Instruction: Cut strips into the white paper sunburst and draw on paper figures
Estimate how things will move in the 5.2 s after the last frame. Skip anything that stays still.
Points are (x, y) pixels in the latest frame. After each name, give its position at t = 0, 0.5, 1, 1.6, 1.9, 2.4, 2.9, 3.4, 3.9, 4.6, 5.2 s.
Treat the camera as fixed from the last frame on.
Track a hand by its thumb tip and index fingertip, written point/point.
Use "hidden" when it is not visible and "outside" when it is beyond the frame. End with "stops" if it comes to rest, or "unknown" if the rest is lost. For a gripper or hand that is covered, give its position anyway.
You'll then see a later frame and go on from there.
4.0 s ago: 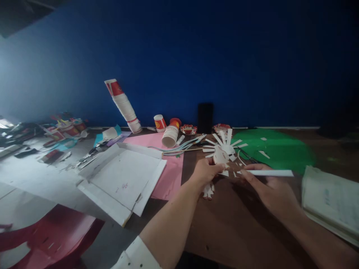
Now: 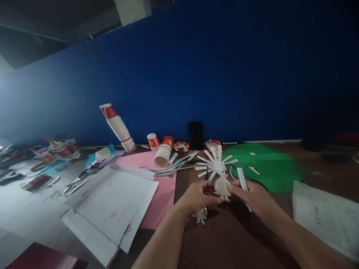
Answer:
white pen: (244, 187) hidden hidden (248, 184) (249, 187) (245, 190) (244, 189) (246, 195) (246, 192) (244, 191) (240, 191)
white paper figure cutout: (223, 187) (220, 197) (223, 206) (224, 203) (224, 206) stops
left hand: (225, 201)/(218, 190) (212, 194)/(212, 194) (213, 196)/(215, 198) (229, 226)/(227, 221) (239, 243)/(231, 221) (243, 246)/(236, 223) (243, 246)/(236, 224) (247, 251)/(236, 226) (247, 250)/(235, 226) (247, 247)/(234, 224) (245, 246)/(234, 225)

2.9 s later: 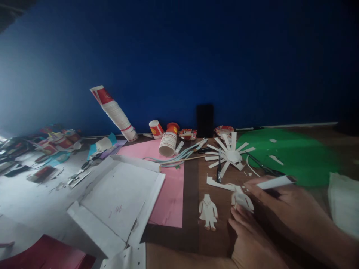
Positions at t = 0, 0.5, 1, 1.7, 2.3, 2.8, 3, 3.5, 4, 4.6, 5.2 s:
white pen: (270, 184) (272, 191) (272, 188) (269, 186) (264, 186) (267, 189) (266, 188) (263, 190) stops
left hand: (260, 239)/(251, 216) (264, 244)/(251, 218) (264, 243)/(250, 218) (265, 241)/(249, 217) (263, 240)/(250, 218) (267, 242)/(251, 218) (266, 242)/(250, 218) stops
right hand: (249, 183)/(245, 187) (248, 187)/(247, 193) (249, 187)/(249, 191) (248, 186)/(246, 191) (245, 187)/(243, 192) (246, 186)/(243, 190) (247, 188)/(245, 192) (245, 191)/(243, 193) stops

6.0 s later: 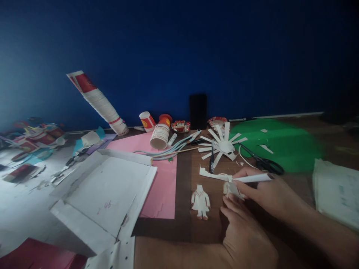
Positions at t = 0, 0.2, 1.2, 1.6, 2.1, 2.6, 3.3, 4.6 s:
left hand: (253, 227)/(242, 205) (253, 226)/(242, 205) (251, 225)/(242, 204) (252, 226)/(242, 205) (251, 225)/(242, 205) (250, 220)/(239, 201) (244, 222)/(240, 202) (248, 224)/(242, 203)

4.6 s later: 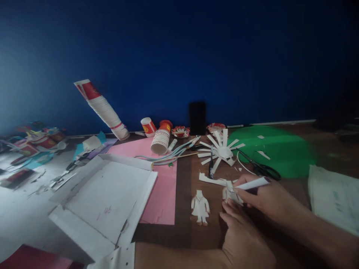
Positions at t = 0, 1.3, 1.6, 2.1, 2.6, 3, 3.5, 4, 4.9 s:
left hand: (247, 230)/(241, 209) (251, 230)/(241, 210) (250, 231)/(242, 211) (251, 230)/(242, 210) (252, 229)/(241, 210) stops
right hand: (237, 189)/(237, 193) (237, 188)/(239, 192) (237, 187)/(238, 191) (237, 186)/(240, 191) (237, 187)/(239, 191) (237, 186)/(238, 190) (237, 187)/(238, 190) (238, 184)/(240, 188) (238, 181)/(238, 186)

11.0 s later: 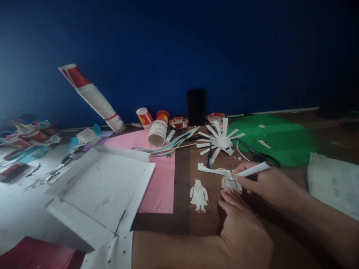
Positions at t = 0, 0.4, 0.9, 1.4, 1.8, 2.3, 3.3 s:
white pen: (251, 170) (251, 170) (252, 170) (252, 170) (251, 169) (251, 166) (249, 163)

